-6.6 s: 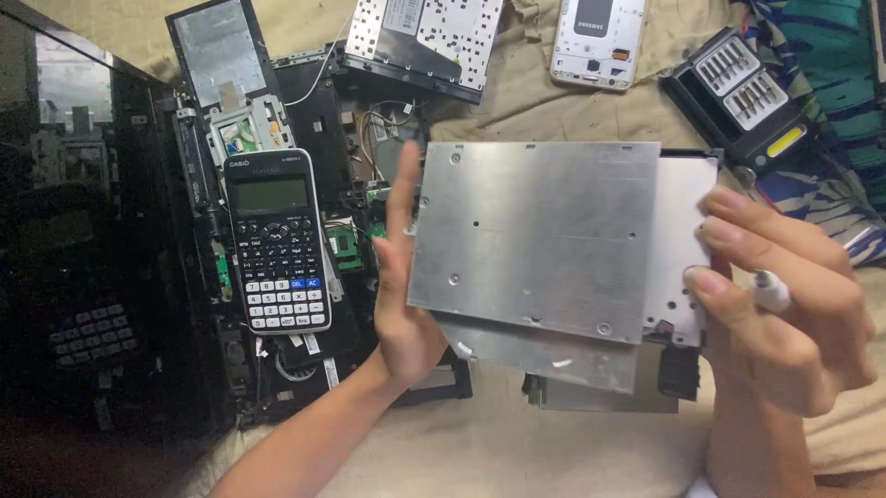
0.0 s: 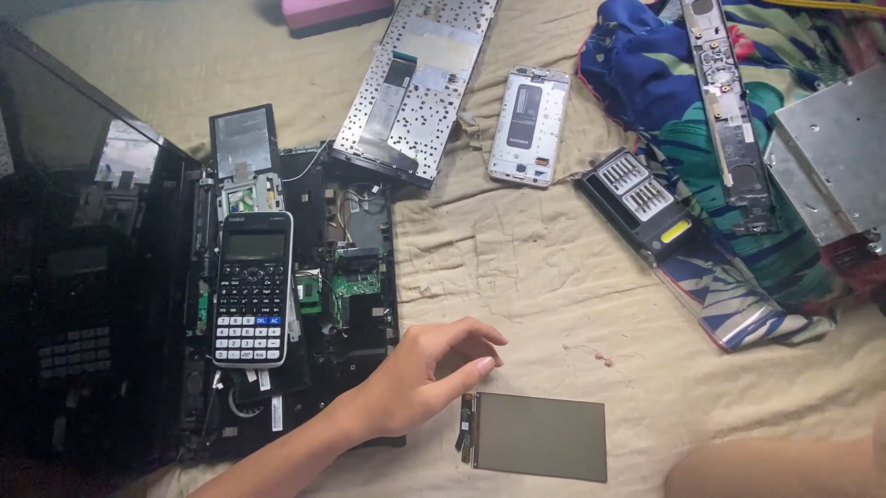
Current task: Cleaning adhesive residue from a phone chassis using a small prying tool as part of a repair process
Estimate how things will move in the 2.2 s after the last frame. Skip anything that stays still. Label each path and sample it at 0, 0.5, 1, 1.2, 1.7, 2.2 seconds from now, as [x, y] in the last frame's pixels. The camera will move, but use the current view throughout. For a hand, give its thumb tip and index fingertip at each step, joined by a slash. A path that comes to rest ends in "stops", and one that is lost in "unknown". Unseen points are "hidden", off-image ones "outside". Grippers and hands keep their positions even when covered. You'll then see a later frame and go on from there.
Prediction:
white Samsung phone chassis: [529, 127] [529, 127] [529, 127] [529, 127] [526, 123] [516, 202]
slim white screwdriver-like prying tool: hidden hidden [606, 124] [535, 118] [525, 146] hidden
left hand: [487, 363]/[503, 351] [489, 372]/[502, 359] [485, 368]/[499, 355] [486, 364]/[500, 350] [477, 356]/[493, 345] [437, 318]/[450, 315]

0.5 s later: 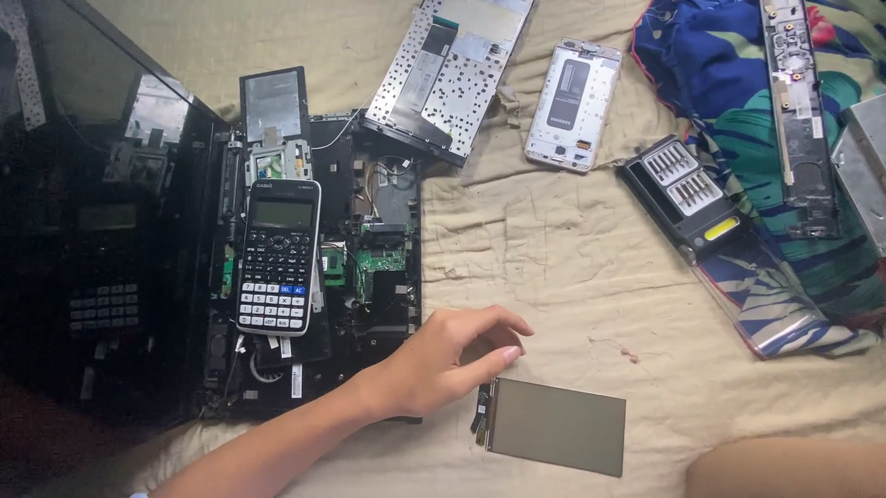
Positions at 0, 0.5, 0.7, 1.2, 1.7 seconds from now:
white Samsung phone chassis: [573, 105] [573, 105] [573, 105] [567, 97] [551, 180]
slim white screwdriver-like prying tool: hidden [670, 99] [582, 90] [565, 122] hidden
left hand: [512, 353]/[526, 341] [508, 348]/[523, 337] [509, 345]/[524, 331] [501, 336]/[518, 326] [463, 294]/[477, 293]

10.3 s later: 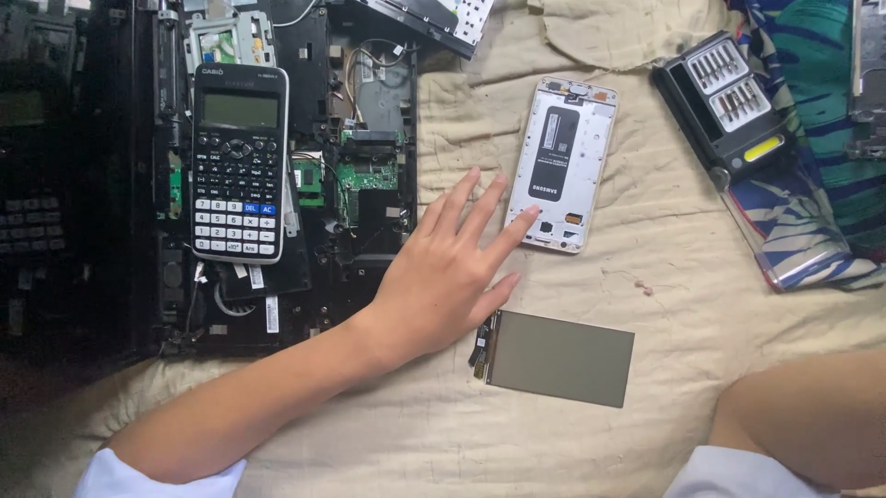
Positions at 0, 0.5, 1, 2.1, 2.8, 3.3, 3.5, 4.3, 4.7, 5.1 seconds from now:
slim white screwdriver-like prying tool: hidden hidden [703, 159] [583, 210] stops
left hand: [520, 276]/[536, 211] [519, 277]/[536, 210] [518, 274]/[533, 208] [520, 275]/[535, 205] [496, 277]/[534, 211] [499, 273]/[530, 210] [499, 278]/[529, 212] stops

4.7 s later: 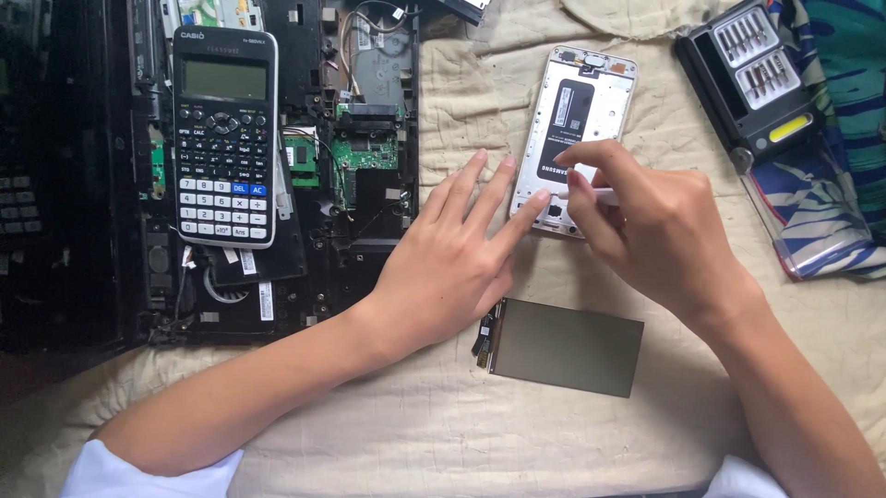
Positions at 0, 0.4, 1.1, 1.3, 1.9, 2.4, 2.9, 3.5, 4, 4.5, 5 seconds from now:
slim white screwdriver-like prying tool: [602, 195] [600, 193] [620, 185] [611, 195] [601, 187] [598, 188] [579, 191] [577, 179] hidden hidden hidden
right hand: [576, 180]/[570, 166] [574, 183]/[569, 161] [585, 186]/[599, 188] [578, 194]/[600, 202] [571, 186]/[594, 197] [572, 186]/[598, 199] [554, 183]/[579, 196] [553, 173]/[578, 183] [565, 187]/[537, 170] [565, 183]/[546, 173] [561, 187]/[546, 175]

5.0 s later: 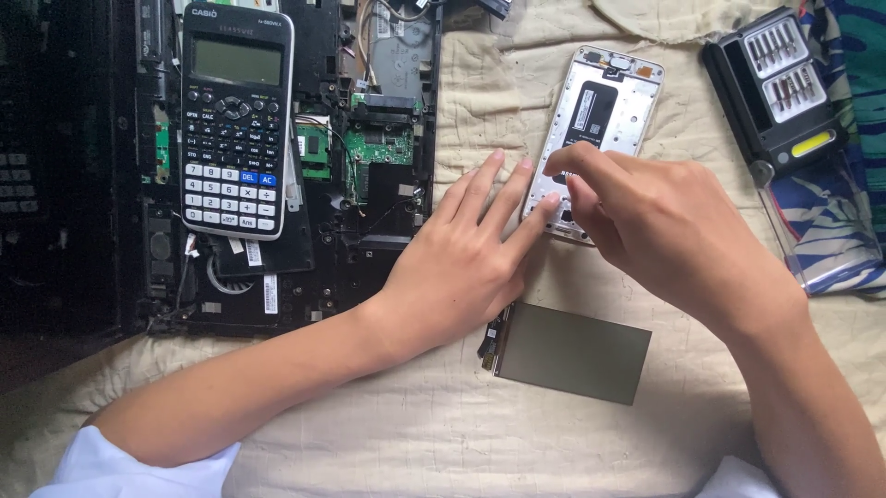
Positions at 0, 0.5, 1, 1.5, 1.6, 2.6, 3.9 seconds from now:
right hand: [581, 192]/[567, 178] [587, 217]/[563, 200] [575, 178]/[573, 169] [577, 186]/[569, 160] [577, 191]/[568, 157] [575, 203]/[564, 173] [575, 199]/[573, 183]

